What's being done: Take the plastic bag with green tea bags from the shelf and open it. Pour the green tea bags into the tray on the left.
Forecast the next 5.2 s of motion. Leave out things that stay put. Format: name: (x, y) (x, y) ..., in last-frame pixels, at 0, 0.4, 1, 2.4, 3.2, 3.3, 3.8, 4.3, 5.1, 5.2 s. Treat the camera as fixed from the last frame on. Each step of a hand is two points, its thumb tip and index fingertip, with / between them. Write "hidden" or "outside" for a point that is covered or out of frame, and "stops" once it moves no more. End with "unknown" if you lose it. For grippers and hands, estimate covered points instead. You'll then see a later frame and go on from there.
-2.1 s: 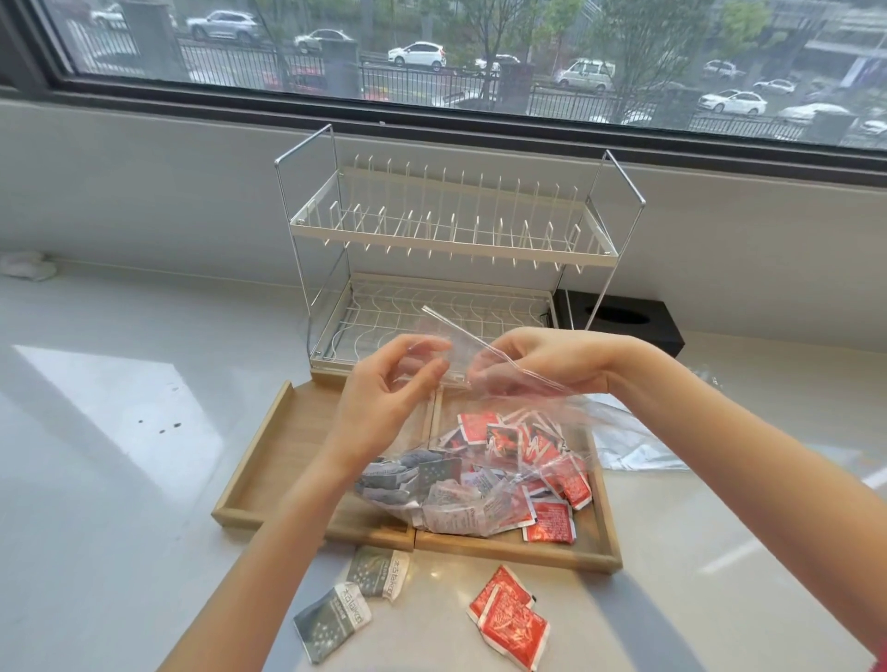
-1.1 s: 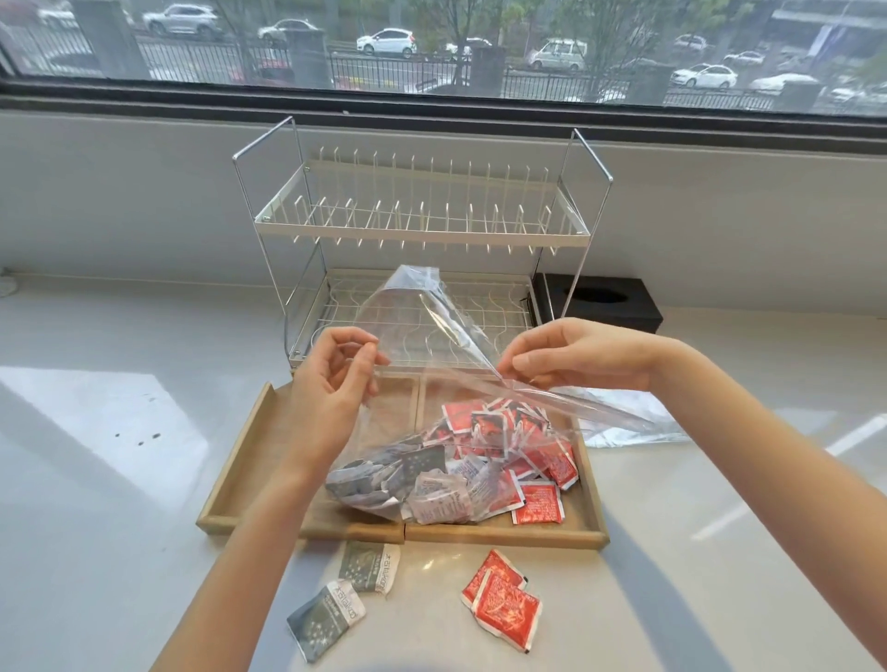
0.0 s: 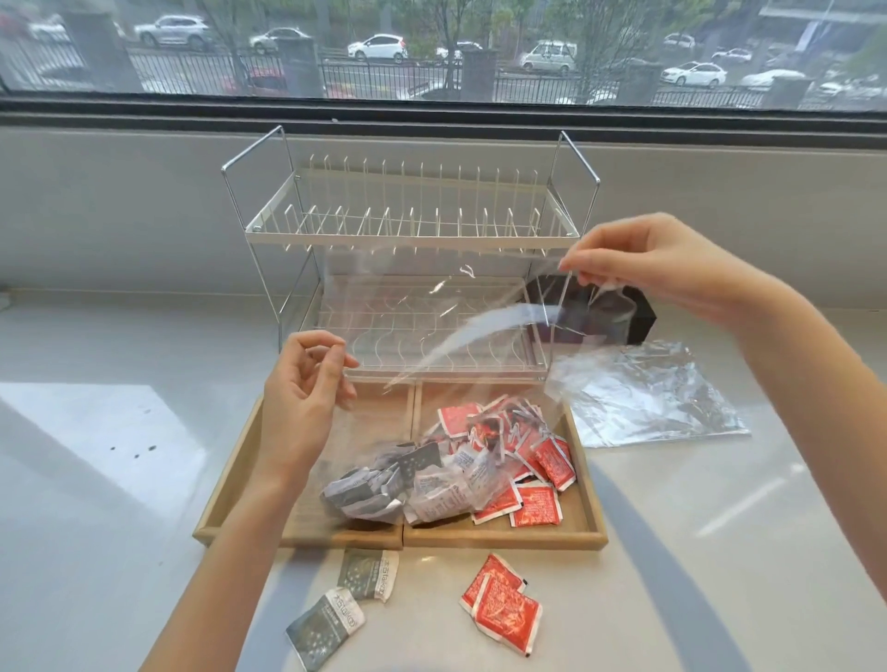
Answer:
clear plastic bag: (450, 374) (441, 374) (435, 370) (370, 379) (332, 446) (332, 441) (321, 424) (323, 400) (303, 380) (308, 376)
bunch of green tea bags: (409, 484) (408, 482) (408, 482) (386, 490) (373, 470) (377, 454) (363, 421) (364, 398) (358, 417) (359, 420)
left hand: (339, 344)/(343, 344) (318, 339)/(321, 338) (301, 334)/(306, 333) (299, 522)/(320, 481) (266, 469)/(294, 490) (266, 463)/(292, 482) (250, 440)/(267, 446) (237, 407)/(236, 399) (184, 394)/(210, 344) (187, 366)/(202, 347)
right hand: (562, 262)/(558, 268) (612, 272)/(580, 263) (470, 490)/(478, 445) (434, 476)/(438, 461) (398, 443)/(388, 462) (398, 428)/(386, 445) (393, 394)/(393, 419) (407, 360)/(406, 373) (411, 301)/(392, 311) (415, 295)/(393, 305)

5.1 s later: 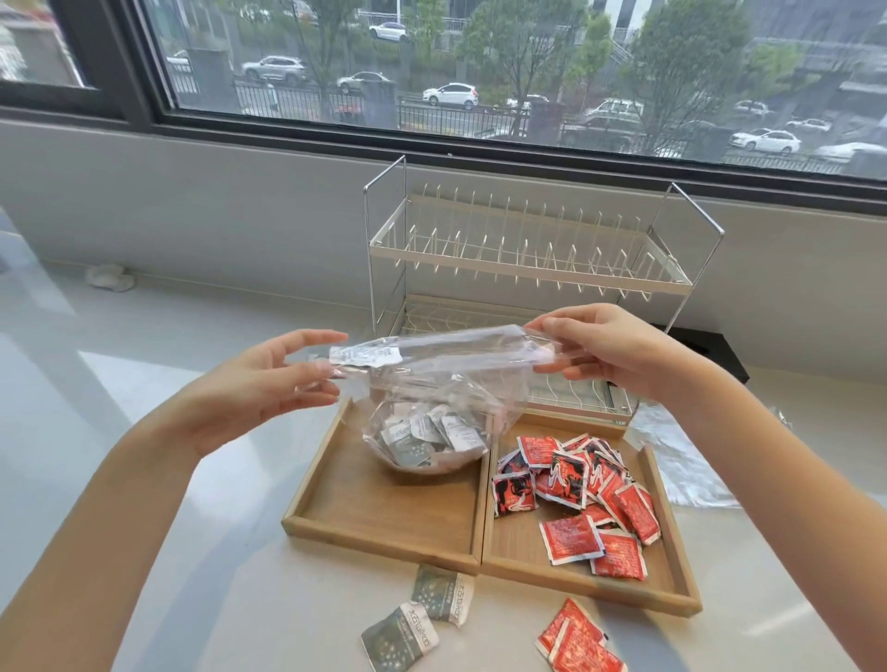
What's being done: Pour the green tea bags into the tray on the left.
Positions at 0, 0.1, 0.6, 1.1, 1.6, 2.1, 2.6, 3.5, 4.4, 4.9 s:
clear plastic bag: (437, 385) (437, 383) (433, 344) (475, 281) (505, 361) (511, 488) (512, 495) (509, 495) (532, 477) (649, 462)
bunch of green tea bags: (428, 434) (429, 437) (426, 454) (416, 460) stops
left hand: (355, 380)/(358, 340) (343, 356)/(349, 342) (293, 226)/(318, 231) (321, 168)/(333, 156) (380, 410)/(387, 372) (411, 548)/(411, 553) (402, 444)/(408, 446) (421, 458)/(422, 458) (425, 418)/(444, 402) (518, 396)/(534, 384)
right hand: (539, 325)/(518, 332) (542, 320)/(520, 326) (564, 264)/(546, 253) (627, 212)/(608, 177) (635, 416)/(623, 379) (613, 573)/(598, 539) (625, 483)/(623, 475) (593, 468)/(599, 470) (656, 440)/(647, 415) (802, 408)/(817, 406)

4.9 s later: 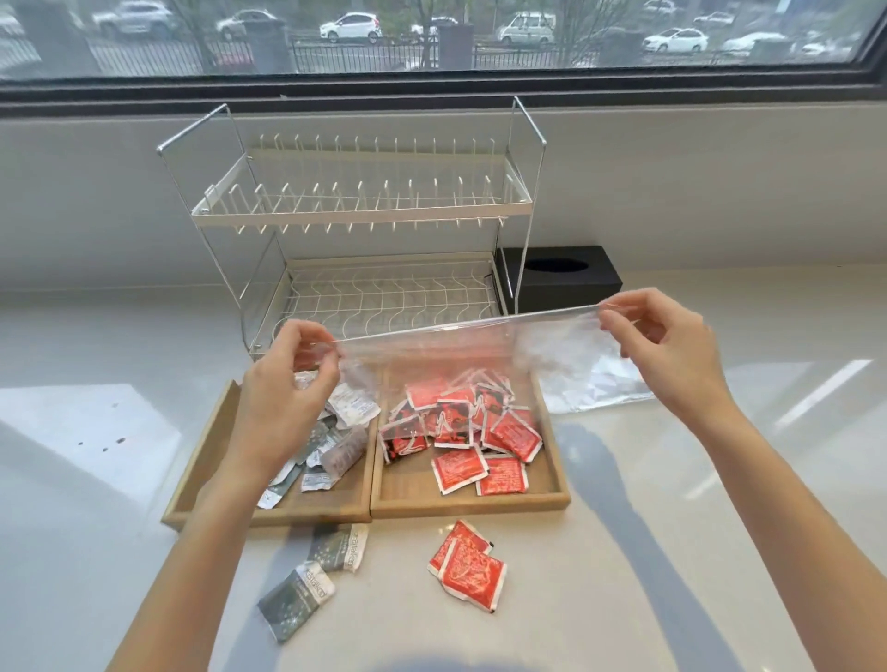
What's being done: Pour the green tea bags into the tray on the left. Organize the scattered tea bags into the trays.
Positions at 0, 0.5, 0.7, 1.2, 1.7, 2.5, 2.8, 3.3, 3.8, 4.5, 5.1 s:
clear plastic bag: (471, 388) (647, 406) (672, 404) (639, 362) (615, 356) (607, 360) (602, 361) (610, 356) stops
left hand: (341, 350)/(344, 336) (494, 358)/(533, 357) (545, 362)/(575, 351) (589, 345)/(555, 311) (584, 331)/(548, 304) (591, 346)/(568, 323) (587, 351)/(567, 327) (597, 341)/(575, 313) (579, 384)/(544, 353) (448, 554)/(427, 510) (448, 547)/(453, 551)
right hand: (606, 308)/(613, 304) (755, 307)/(776, 306) (770, 327)/(774, 323) (716, 310)/(706, 291) (648, 323)/(669, 294) (627, 346)/(620, 322) (620, 349)/(620, 325) (630, 345)/(630, 316) (611, 385)/(604, 348) (476, 562)/(473, 518) (473, 579)/(466, 544)

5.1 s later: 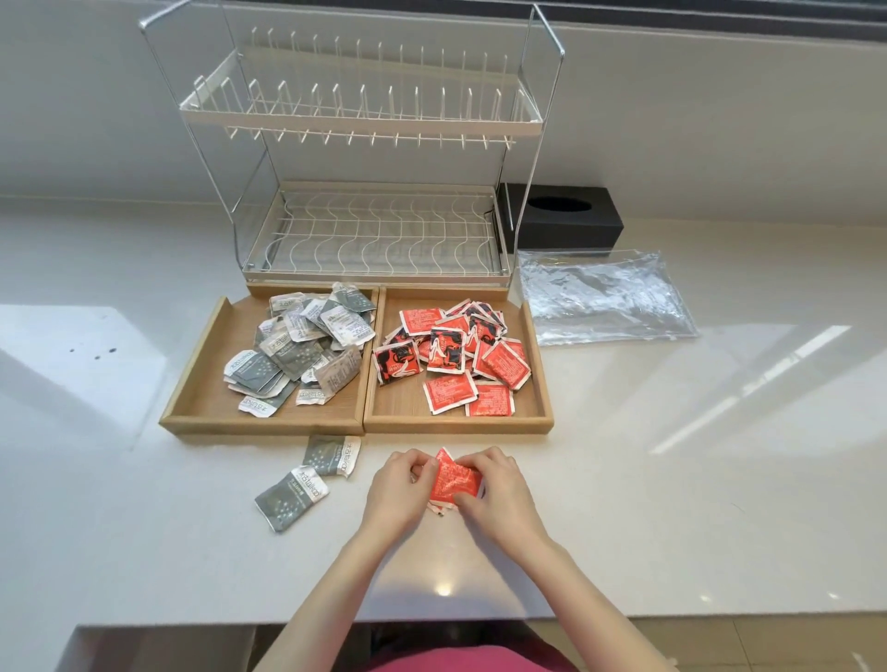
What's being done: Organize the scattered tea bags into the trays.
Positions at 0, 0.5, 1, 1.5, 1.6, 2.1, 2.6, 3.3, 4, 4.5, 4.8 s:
red tea bag: (455, 481) (484, 408) (459, 389) stops
red tea bag: (435, 468) (404, 427) (410, 377) stops
green tea bag: (291, 497) (291, 497) (291, 497) (291, 497) (299, 500) (298, 495) (262, 378) (293, 387) (322, 396) stops
green tea bag: (333, 454) (333, 454) (333, 454) (333, 454) (325, 456) (326, 458) (312, 371) hidden hidden hidden hidden
left hand: (435, 459)/(440, 464) (397, 413)/(400, 411) (404, 368)/(409, 351) (316, 432)/(324, 410) (310, 465)/(309, 431) (313, 483)/(298, 476) (278, 369)/(274, 357) (338, 364)/(319, 324) (568, 350)/(557, 300) (593, 337)/(594, 310) (580, 350)/(584, 339)
right hand: (457, 487)/(452, 458) (482, 413)/(482, 391) (484, 383)/(476, 365) (357, 434)/(336, 422) (338, 450)/(317, 429) (331, 483)/(323, 478) (326, 367)/(318, 361) (382, 378)/(371, 334) (616, 368)/(606, 316) (662, 331)/(646, 301) (680, 368)/(655, 348)

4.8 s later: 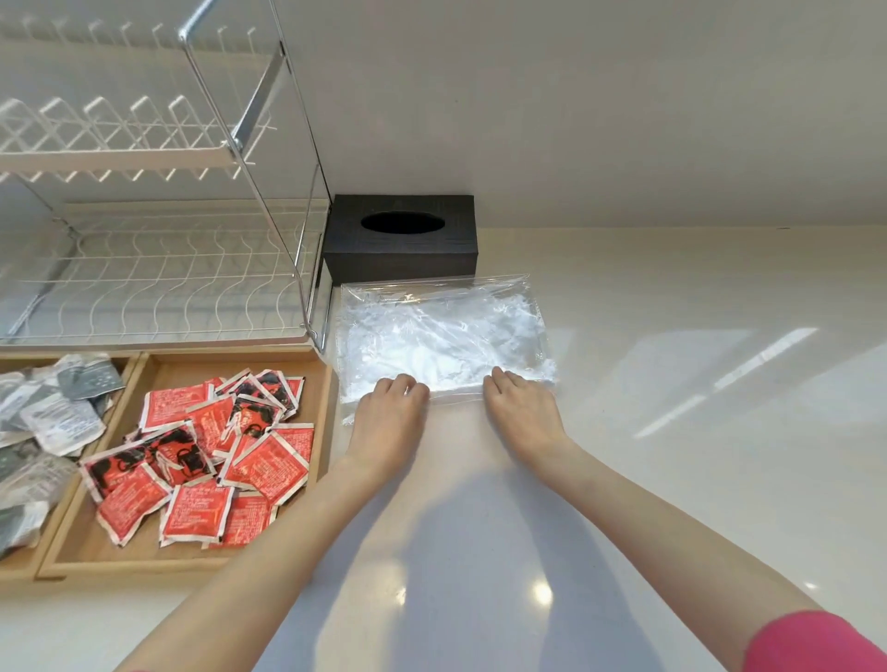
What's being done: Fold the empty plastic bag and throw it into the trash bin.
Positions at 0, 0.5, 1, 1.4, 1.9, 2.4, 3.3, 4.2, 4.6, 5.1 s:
clear plastic bag: (443, 338) (461, 341) (449, 411) (472, 468) (467, 514) (457, 550) outside outside outside outside
clear plastic bag: (443, 338) (461, 341) (449, 411) (472, 468) (467, 514) (457, 550) outside outside outside outside
left hand: (407, 425)/(414, 409) (427, 408)/(432, 405) (420, 442)/(426, 430) (406, 464)/(428, 442) (405, 493)/(428, 471) (393, 521)/(429, 497) outside outside outside outside
right hand: (531, 450)/(507, 419) (522, 407)/(512, 409) (441, 527)/(439, 501) (517, 422)/(553, 371) (506, 462)/(527, 450) (456, 494)/(523, 436) outside outside outside outside

